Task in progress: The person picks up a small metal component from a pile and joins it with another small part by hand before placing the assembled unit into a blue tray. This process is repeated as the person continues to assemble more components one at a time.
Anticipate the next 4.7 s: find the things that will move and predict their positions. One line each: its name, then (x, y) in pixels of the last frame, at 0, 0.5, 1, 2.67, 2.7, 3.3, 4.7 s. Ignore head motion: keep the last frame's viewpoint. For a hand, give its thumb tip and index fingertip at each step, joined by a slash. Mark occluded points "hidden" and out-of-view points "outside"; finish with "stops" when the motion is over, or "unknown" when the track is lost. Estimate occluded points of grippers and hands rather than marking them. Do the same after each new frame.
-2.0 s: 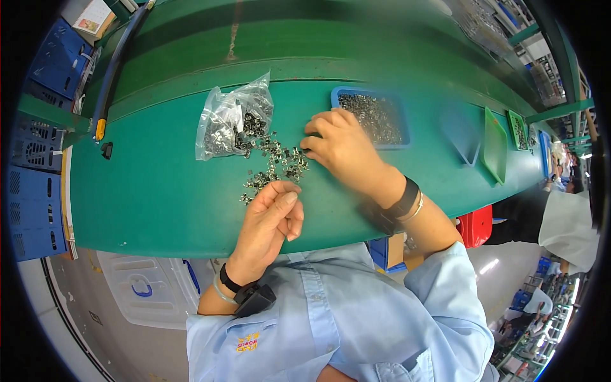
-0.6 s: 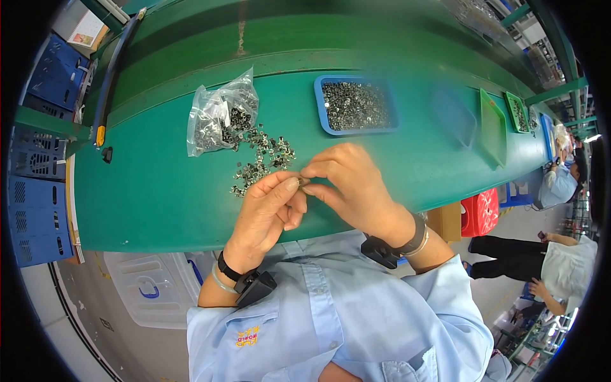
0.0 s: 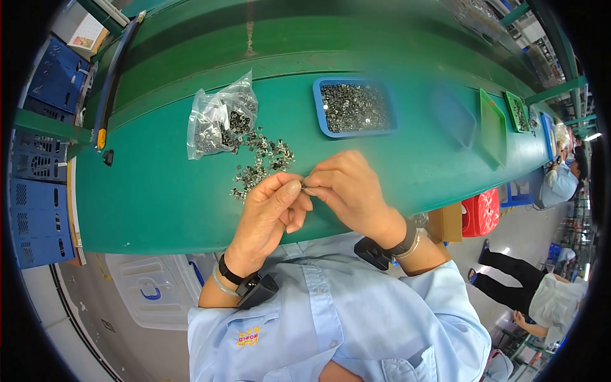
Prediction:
right hand: (313, 190)/(313, 182) (312, 193)/(315, 186) (318, 192)/(321, 183) (316, 194)/(317, 186) (316, 193)/(317, 186) (314, 194)/(317, 183) (310, 175)/(307, 166)

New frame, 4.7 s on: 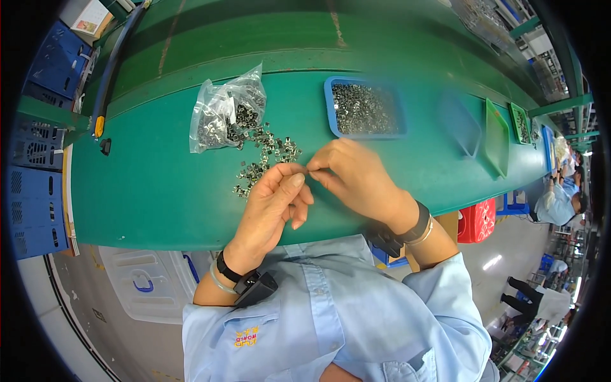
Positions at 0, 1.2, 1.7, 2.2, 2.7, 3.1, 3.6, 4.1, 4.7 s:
small metal component: (308, 171) (313, 185) (314, 179) (318, 180) (317, 183) (316, 185) (318, 179) (319, 194) (319, 194)
left hand: (296, 177)/(304, 173) (301, 182)/(313, 188) (303, 175)/(315, 179) (305, 179)/(317, 181) (306, 178)/(315, 181) (307, 180)/(313, 185) (308, 175)/(312, 181) (305, 187)/(316, 185) (308, 186)/(312, 190)
right hand: (317, 176)/(315, 166) (319, 194)/(318, 179) (323, 186)/(324, 174) (323, 188)/(326, 176) (323, 188)/(326, 179) (321, 192)/(326, 182) (324, 187)/(327, 179) (323, 198)/(328, 190) (322, 197)/(326, 190)

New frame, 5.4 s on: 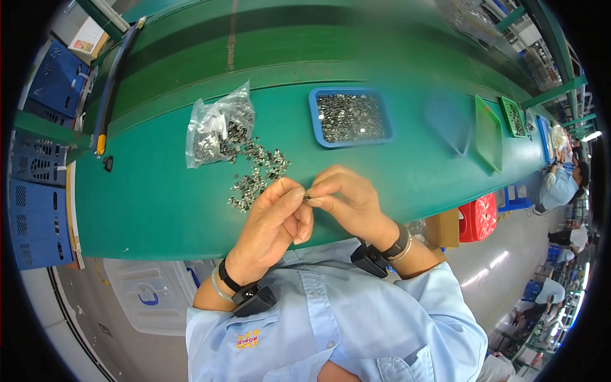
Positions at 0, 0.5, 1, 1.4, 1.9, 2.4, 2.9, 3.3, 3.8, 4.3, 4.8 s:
small metal component: (306, 198) (345, 126) hidden hidden hidden hidden hidden hidden hidden hidden hidden
small metal component: hidden hidden (336, 125) (317, 181) (306, 185) (304, 184) (304, 188) stops
left hand: (295, 188)/(303, 199) (290, 188)/(300, 188) (288, 183)/(299, 186) (305, 181)/(317, 181) (297, 188)/(310, 186) (293, 183)/(308, 186) (291, 182)/(300, 189) (288, 180)/(300, 186) (292, 183)/(303, 189) stops
right hand: (313, 198)/(317, 192) (356, 128)/(355, 123) (341, 130)/(341, 125) (320, 187)/(315, 176) (312, 193)/(306, 180) (311, 192)/(310, 178) stops

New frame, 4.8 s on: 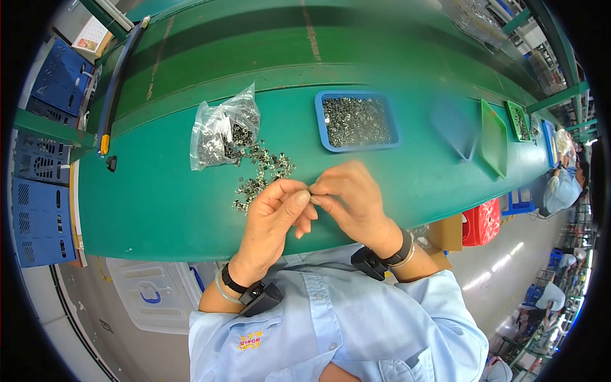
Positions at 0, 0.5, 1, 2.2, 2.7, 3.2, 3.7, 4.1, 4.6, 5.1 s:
small metal component: hidden hidden hidden (349, 119) (354, 129) (355, 140) (315, 179) (311, 185) stops
left hand: (299, 191)/(308, 191) (299, 194)/(306, 198) (310, 186)/(319, 187) (292, 192)/(304, 188) (294, 191)/(305, 188) (295, 193)/(308, 189) (313, 184)/(316, 176) (311, 192)/(312, 185) (309, 195)/(314, 194) (302, 185)/(310, 191)
right hand: (318, 198)/(319, 189) (314, 203)/(317, 192) (326, 191)/(328, 179) (353, 119)/(351, 121) (360, 125)/(353, 125) (363, 136)/(350, 135) (322, 176)/(313, 175) (317, 186)/(309, 183) (319, 191)/(318, 186) (316, 196)/(313, 184)

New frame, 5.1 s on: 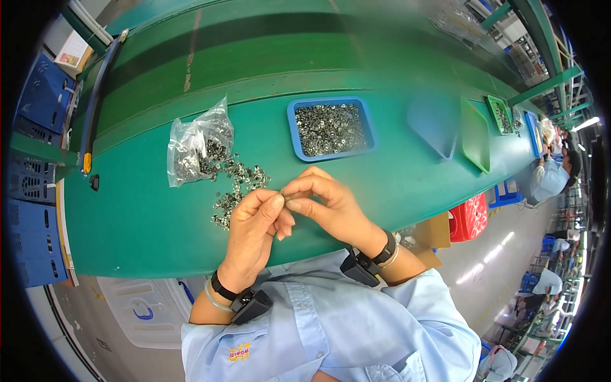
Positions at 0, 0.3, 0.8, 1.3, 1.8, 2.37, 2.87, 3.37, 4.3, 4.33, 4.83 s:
small metal component: (285, 200) (287, 186) hidden hidden hidden hidden hidden hidden hidden hidden hidden
small metal component: hidden hidden hidden hidden (242, 153) (256, 203) (262, 206) (267, 209) (272, 207) stops
left hand: (276, 198)/(284, 203) (279, 190)/(293, 189) (193, 208)/(200, 195) (201, 215)/(210, 204) unknown
right hand: (291, 208)/(287, 196) (299, 188)/(298, 175) (314, 135)/(309, 126) (253, 185)/(244, 178) (248, 155)/(243, 148) (263, 210)/(256, 200) (271, 209)/(270, 201) (274, 211)/(272, 203) stops

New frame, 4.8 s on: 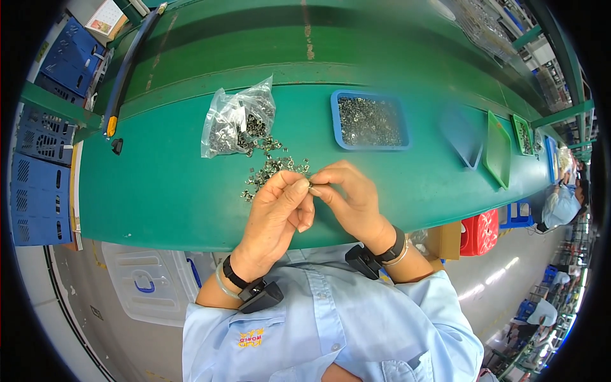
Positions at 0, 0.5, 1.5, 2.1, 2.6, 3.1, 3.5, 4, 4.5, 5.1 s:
small metal component: hidden hidden hidden hidden hidden hidden (302, 162) (307, 184) stops
left hand: (298, 182)/(306, 186) (299, 183)/(309, 184) (298, 182)/(304, 187) (300, 182)/(308, 189) (303, 184)/(310, 188) (267, 183)/(278, 178) (272, 186)/(282, 183) (296, 182)/(306, 181) (296, 185)/(308, 183) (296, 185)/(305, 186)
right hand: (312, 191)/(316, 183) (316, 192)/(319, 185) (312, 194)/(314, 187) (315, 194)/(318, 187) (317, 192)/(321, 186) (365, 129)/(363, 121) (315, 165)/(306, 155) (314, 187)/(308, 179) (313, 189)/(314, 181) (313, 196)/(315, 188)

